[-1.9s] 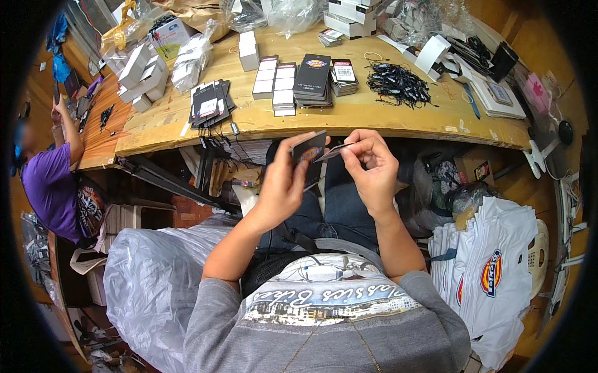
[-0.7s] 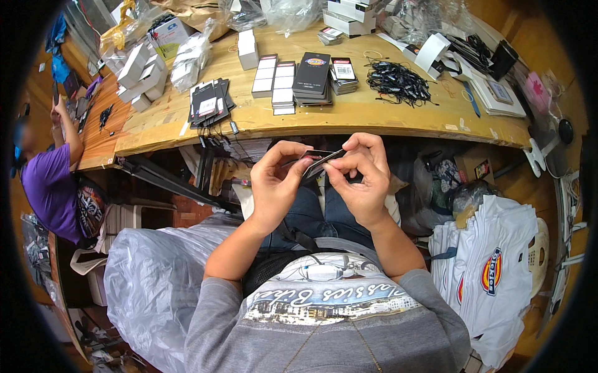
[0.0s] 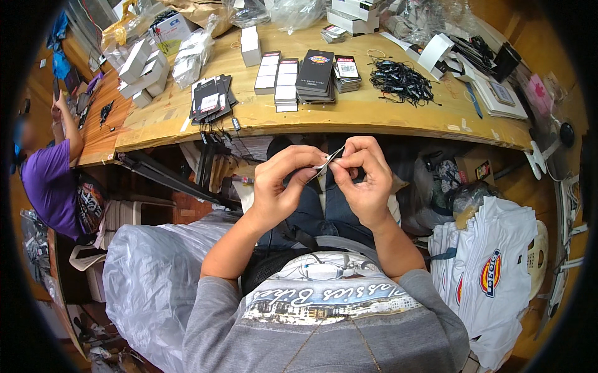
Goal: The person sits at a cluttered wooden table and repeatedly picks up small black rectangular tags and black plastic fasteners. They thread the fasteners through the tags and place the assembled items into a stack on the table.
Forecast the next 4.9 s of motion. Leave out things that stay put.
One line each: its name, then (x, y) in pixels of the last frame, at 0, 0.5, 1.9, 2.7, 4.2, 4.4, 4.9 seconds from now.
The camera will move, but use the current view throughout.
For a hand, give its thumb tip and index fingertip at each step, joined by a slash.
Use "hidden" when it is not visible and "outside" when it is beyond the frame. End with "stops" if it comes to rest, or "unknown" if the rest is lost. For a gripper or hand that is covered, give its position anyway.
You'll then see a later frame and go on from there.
black hang tag set with barcode label: (323, 166) (309, 186) (301, 204) (312, 192) (324, 180) (340, 173) (350, 174)
black string fastener: hidden hidden (324, 187) (340, 163) (340, 162) (355, 133) (352, 127)
left hand: (313, 170)/(319, 160) (313, 163)/(313, 160) (304, 164)/(303, 167) (310, 155)/(315, 147) (333, 160)/(324, 149) (340, 147)/(341, 137) (350, 149)/(348, 142)
right hand: (333, 167)/(343, 165) (324, 171)/(331, 165) (332, 188)/(326, 179) (349, 158)/(345, 157) (348, 155)/(346, 156) (361, 123)/(360, 125) (351, 110)/(354, 110)

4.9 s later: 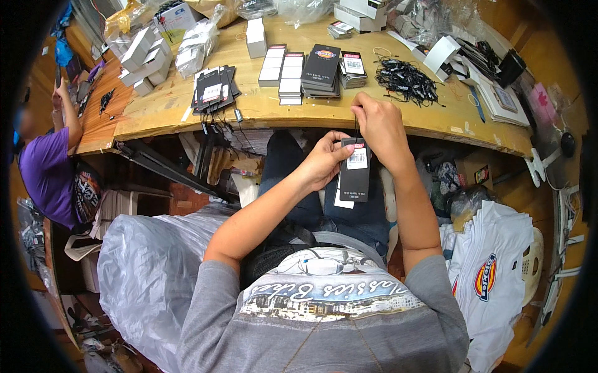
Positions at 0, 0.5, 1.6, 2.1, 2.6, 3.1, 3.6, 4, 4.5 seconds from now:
black hang tag set with barcode label: (353, 171) (295, 138) (235, 82) stops
black string fastener: (356, 123) (340, 128) hidden hidden hidden hidden (234, 114) stops
black Dickies logo tag: (321, 64) (321, 64) (321, 64) (318, 57) (316, 35) (317, 71) (322, 92) (338, 115) (344, 140)
white tag with dark red header: (273, 63) (273, 63) (273, 63) (271, 60) (278, 74) (293, 105) (300, 125) (324, 145) (321, 158)
small barcode tag: (353, 63) (353, 63) (353, 63) (353, 63) (353, 63) (353, 63) (357, 58) (353, 82) (352, 118)
left hand: (353, 146)/(351, 138) (287, 137)/(304, 125) (295, 70)/(296, 47) (290, 58)/(288, 33) (307, 21)/(305, 19) (299, 51)/(303, 52) (305, 69)/(306, 67) (320, 87)/(315, 86) (329, 113)/(327, 108)
right hand: (356, 107)/(359, 107) (352, 119)/(349, 111) (336, 54)/(344, 38) (317, 62)/(322, 36) (321, 12)/(321, 9) (351, 69)/(358, 56) (354, 61)/(360, 48) (347, 84)/(352, 67) (421, 98)/(424, 94)

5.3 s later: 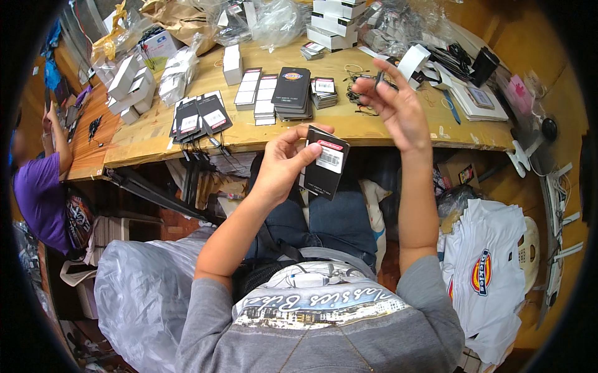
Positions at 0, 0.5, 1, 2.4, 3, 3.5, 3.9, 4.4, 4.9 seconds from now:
black Dickies logo tag: (324, 170) (332, 170) (331, 175) (293, 193) (299, 195) (289, 189) (280, 175) (292, 185) (297, 178)
white tag with dark red header: (304, 177) (311, 185) (310, 191) (283, 195) hidden hidden hidden hidden (272, 186)
small barcode tag: (330, 156) (338, 153) (338, 157) (299, 185) (307, 196) (294, 176) (298, 177) (303, 181) (300, 186)
black string fastener: (378, 79) (340, 125) hidden (311, 160) (323, 168) (320, 166) (316, 169) (309, 174) hidden
left hand: (322, 147)/(323, 140) (330, 145)/(331, 137) (330, 149)/(330, 144) (287, 174)/(299, 172) (291, 198)/(294, 192) (285, 175)/(279, 170) (290, 180)/(285, 167) (296, 186)/(297, 176) (289, 186)/(282, 175)
right hand: (382, 85)/(373, 65) (348, 129)/(337, 112) (340, 145)/(327, 127) (323, 164)/(319, 156) (383, 136)/(376, 134) (334, 164)/(331, 157) (310, 179)/(313, 176) (310, 181)/(313, 178) (309, 184)/(316, 179)

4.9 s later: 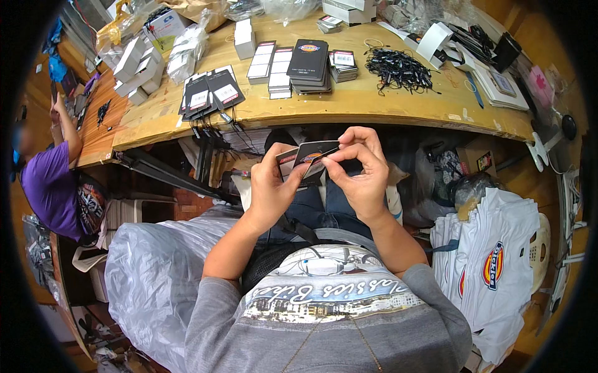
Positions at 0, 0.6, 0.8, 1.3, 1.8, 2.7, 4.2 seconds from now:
black Dickies logo tag: (315, 156) (320, 155) (326, 159) (321, 167) (306, 178) (288, 197) (316, 172)
white tag with dark red header: (287, 163) (306, 162) (301, 150) (314, 170) (301, 180) (284, 198) (312, 171)
small barcode tag: (319, 164) (319, 161) (314, 167) (324, 168) (310, 180) (298, 188) (319, 171)
left hand: (306, 164)/(298, 152) (307, 169)/(316, 152) (298, 161)/(302, 146) (304, 171)/(310, 162) (299, 171)/(305, 166) (305, 175)/(300, 172) (289, 148)/(288, 140)
right hand: (328, 163)/(335, 157) (328, 159)/(337, 155) (326, 166)/(336, 161) (325, 172)/(334, 169) (316, 182)/(327, 176) (316, 180)/(314, 169) (348, 166)/(346, 158)

